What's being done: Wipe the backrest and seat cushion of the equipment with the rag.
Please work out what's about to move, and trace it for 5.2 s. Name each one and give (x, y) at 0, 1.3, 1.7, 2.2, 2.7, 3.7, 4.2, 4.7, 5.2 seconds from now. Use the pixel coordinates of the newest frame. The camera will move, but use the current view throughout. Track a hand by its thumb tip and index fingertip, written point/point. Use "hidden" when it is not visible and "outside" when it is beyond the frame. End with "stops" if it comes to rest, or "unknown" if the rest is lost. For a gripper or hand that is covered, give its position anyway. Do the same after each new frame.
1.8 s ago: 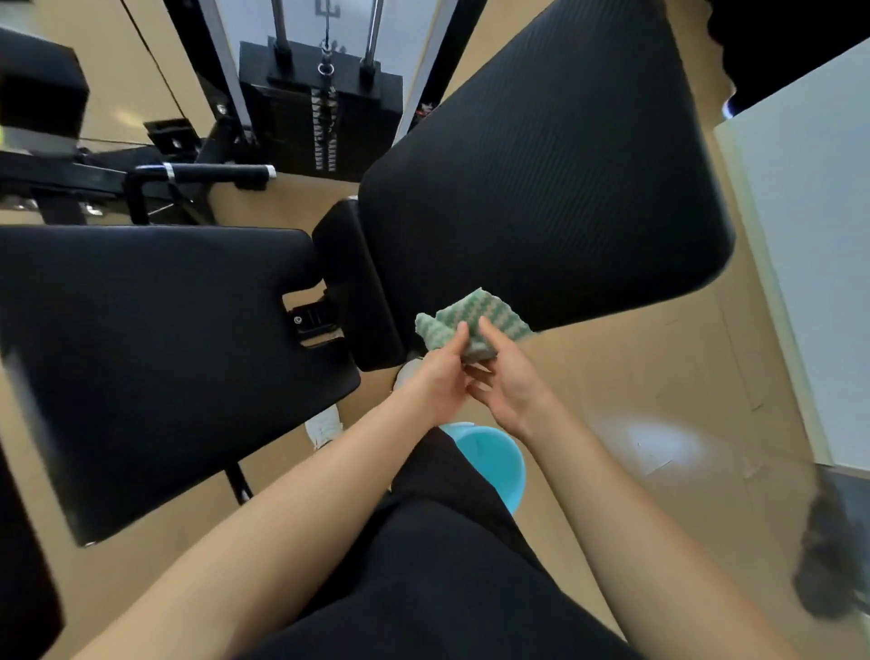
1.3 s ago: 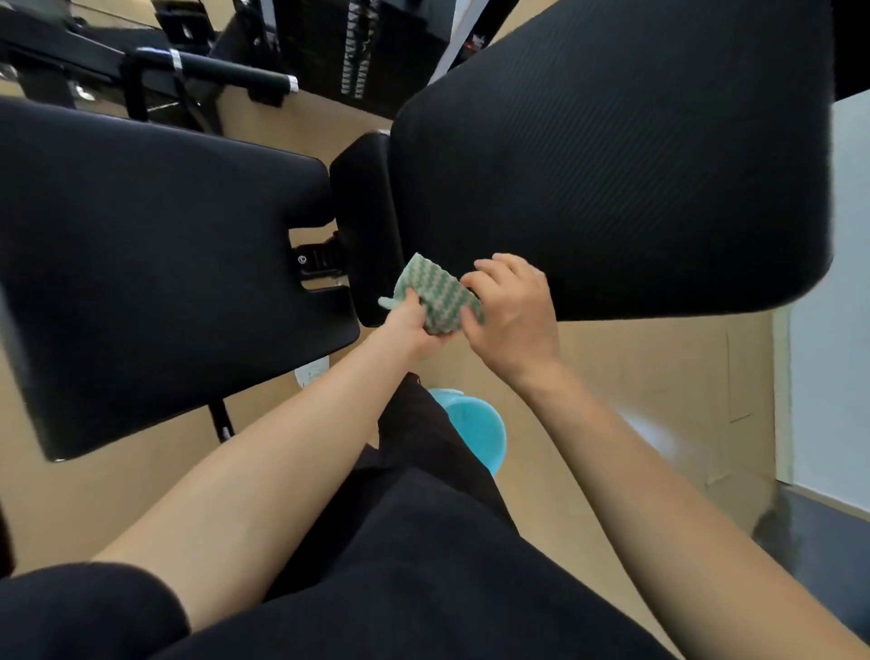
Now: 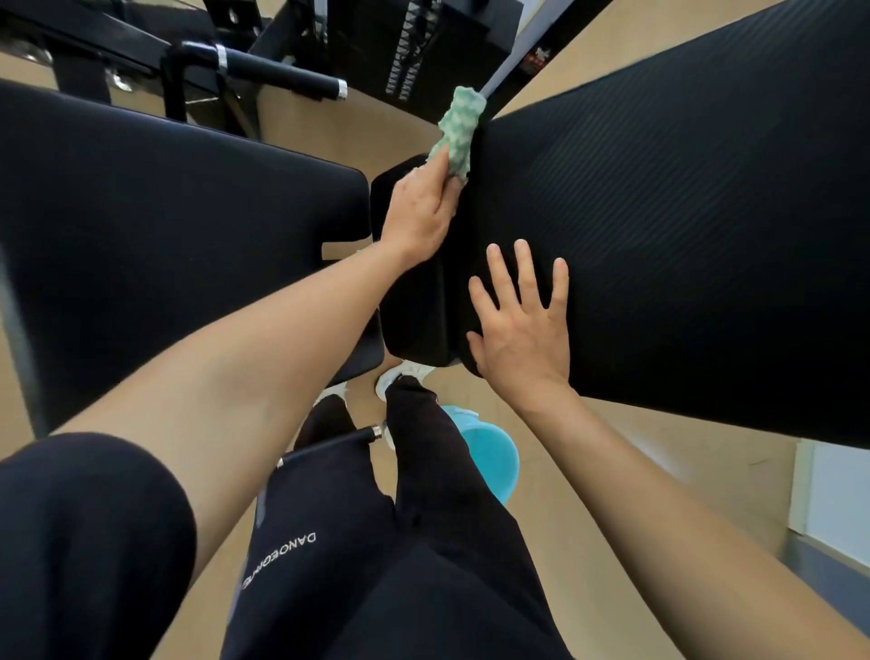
green striped rag: (459, 129) (381, 171) (408, 220) (425, 157) (424, 176) (416, 260) (420, 313) (395, 265) (403, 158)
left hand: (459, 177)/(462, 154) (402, 182)/(390, 176) (408, 210)/(420, 224) (427, 147)/(413, 136) (445, 178)/(428, 132) (439, 264)/(406, 232) (443, 313)/(394, 292) (399, 256)/(374, 253) (407, 148)/(392, 153)
right hand: (475, 328)/(481, 273) (456, 307)/(461, 274) (454, 307)/(460, 276) (454, 306)/(458, 278) (453, 305)/(457, 279) (469, 324)/(464, 281) (467, 325)/(462, 284) stops

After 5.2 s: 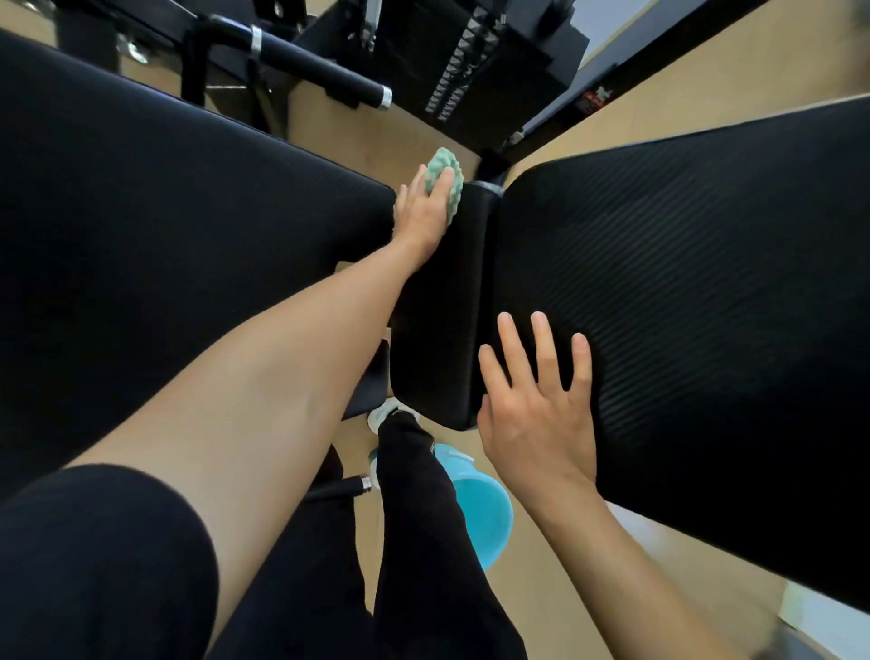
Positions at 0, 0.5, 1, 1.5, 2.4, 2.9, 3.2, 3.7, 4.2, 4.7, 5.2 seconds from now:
green striped rag: (444, 181) (410, 260) (402, 347) (436, 391) (459, 333) (457, 244) (453, 260) (451, 209) (424, 360) (458, 239) (394, 418)
left hand: (453, 171)/(432, 173) (431, 262)/(400, 269) (419, 325)/(405, 358) (468, 371)/(478, 395) (486, 372)/(484, 314) (484, 271)/(459, 229) (487, 290)/(457, 241) (480, 229)/(441, 193) (426, 373)/(429, 367) (477, 277)/(468, 227) (396, 422)/(405, 418)
right hand: (496, 395)/(500, 342) (497, 390)/(501, 343) (500, 389)/(503, 344) (509, 408)/(515, 359) (513, 401)/(510, 366) (510, 402)/(508, 362) (504, 404)/(506, 370) (501, 407)/(504, 380) (492, 410)/(498, 385) (493, 417)/(498, 392) (484, 432)/(489, 410)

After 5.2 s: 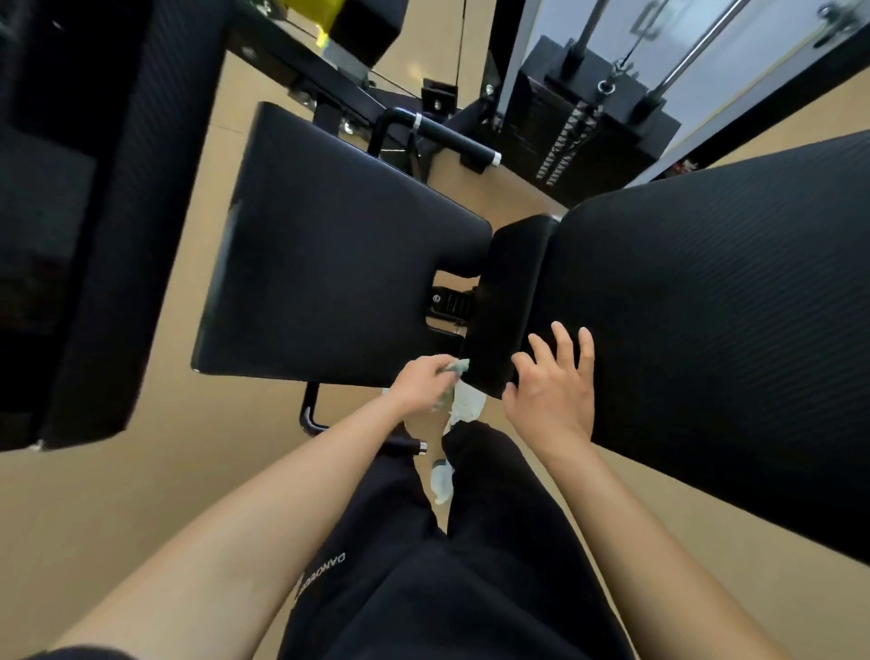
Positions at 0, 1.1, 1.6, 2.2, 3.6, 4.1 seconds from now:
green striped rag: (453, 373) (352, 350) (383, 313) (369, 200) (429, 227) (440, 223)
left hand: (453, 375)/(461, 377) (348, 344)/(342, 307) (343, 310)/(340, 312) (319, 219)/(317, 219) (433, 228)/(438, 194) (432, 217)/(444, 189)
right hand: (515, 385)/(522, 371) (372, 346)/(362, 333) (427, 316)/(425, 307) (410, 256)/(427, 254) (441, 246)/(469, 230) (434, 232)/(455, 212)

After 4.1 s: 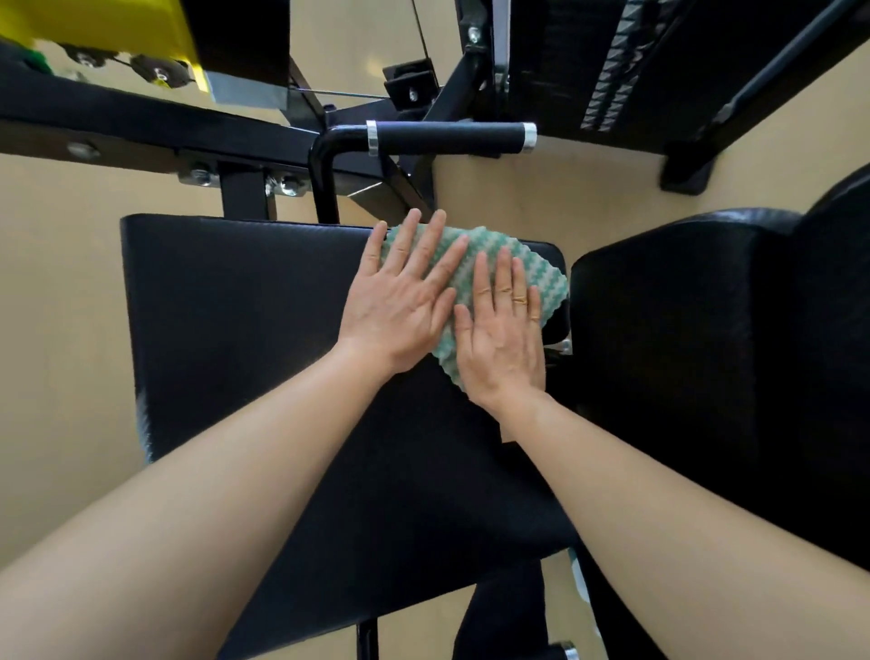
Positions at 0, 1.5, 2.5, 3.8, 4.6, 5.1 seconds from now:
green striped rag: (473, 286) (411, 391) (392, 431) (419, 539) (438, 510) (226, 549)
left hand: (455, 284)/(459, 227) (421, 421)/(409, 370) (391, 471)/(356, 423) (411, 604)/(384, 544) (435, 549)/(404, 498) (223, 602)/(160, 581)
right hand: (467, 303)/(491, 254) (436, 420)/(441, 360) (415, 480)/(420, 416) (422, 590)/(436, 521) (450, 561)/(462, 497) (232, 618)/(195, 561)

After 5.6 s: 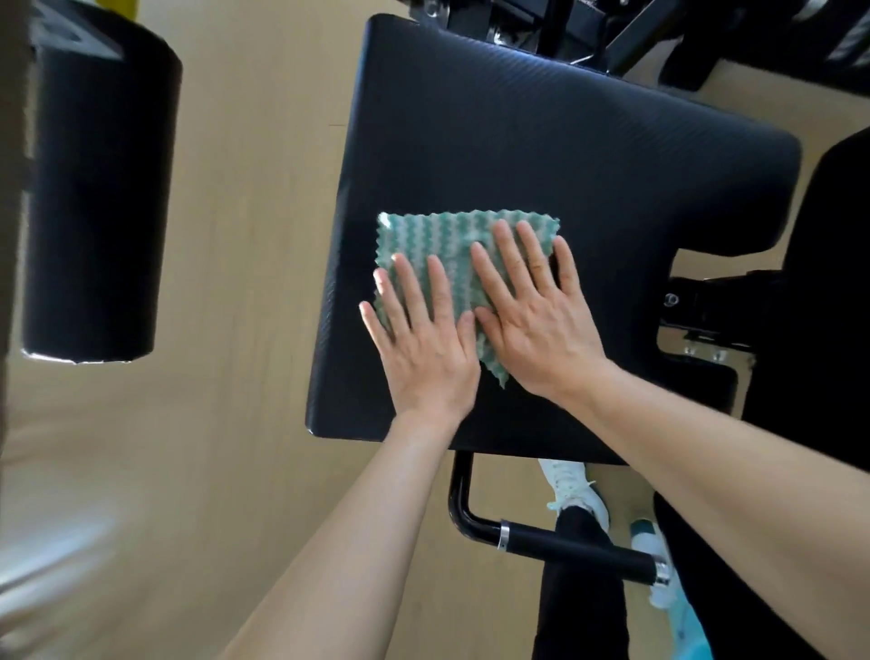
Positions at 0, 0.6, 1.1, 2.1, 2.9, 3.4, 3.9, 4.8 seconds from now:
green striped rag: (462, 276) (432, 189) (601, 116) (726, 188) (754, 193) (771, 195) (644, 117) (410, 39)
left hand: (464, 314)/(421, 268) (419, 218)/(371, 178) (596, 100)/(587, 44) (769, 174)/(845, 131) unknown
right hand: (483, 301)/(490, 240) (450, 220)/(458, 149) (620, 128)/(675, 75) (579, 338)/(637, 272) unknown

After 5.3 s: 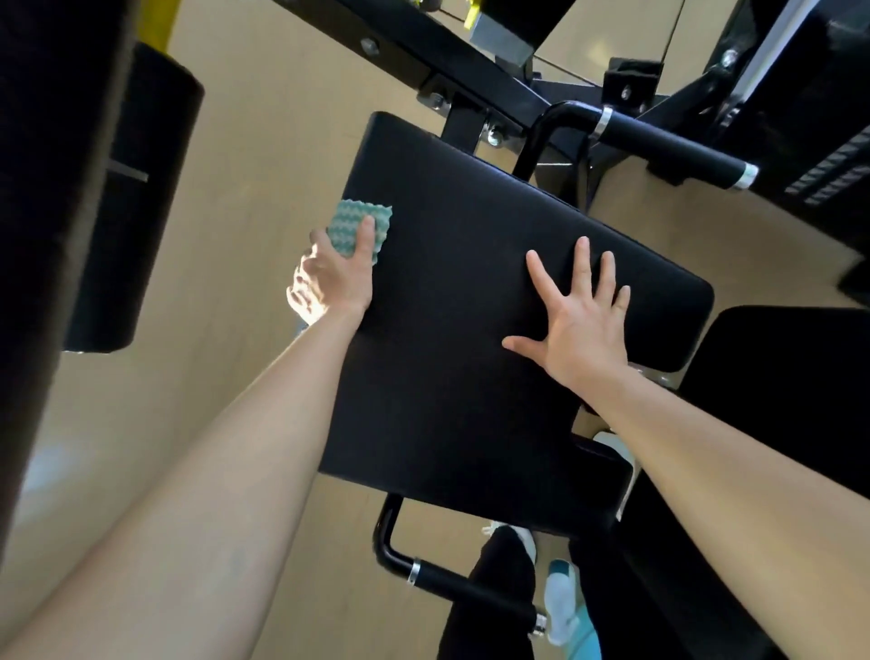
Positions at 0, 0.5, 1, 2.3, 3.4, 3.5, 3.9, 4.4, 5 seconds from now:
green striped rag: (353, 238) (308, 379) (323, 454) (408, 474) (556, 492) (556, 492) (517, 461) (561, 467) (562, 315)
left hand: (364, 218)/(329, 245) (322, 371)/(282, 385) (330, 445)/(340, 459) (404, 475)/(412, 484) (423, 474)/(402, 408) (423, 473)/(402, 406) (428, 474)/(404, 408) (424, 474)/(403, 407) (436, 454)/(401, 373)
right hand: (505, 335)/(539, 244) (453, 433)/(477, 360) (456, 433)/(479, 366) (436, 483)/(431, 497) (506, 462)/(566, 447) (505, 461)/(568, 447) (443, 460)/(474, 414) (518, 453)/(569, 424) (522, 335)/(537, 280)

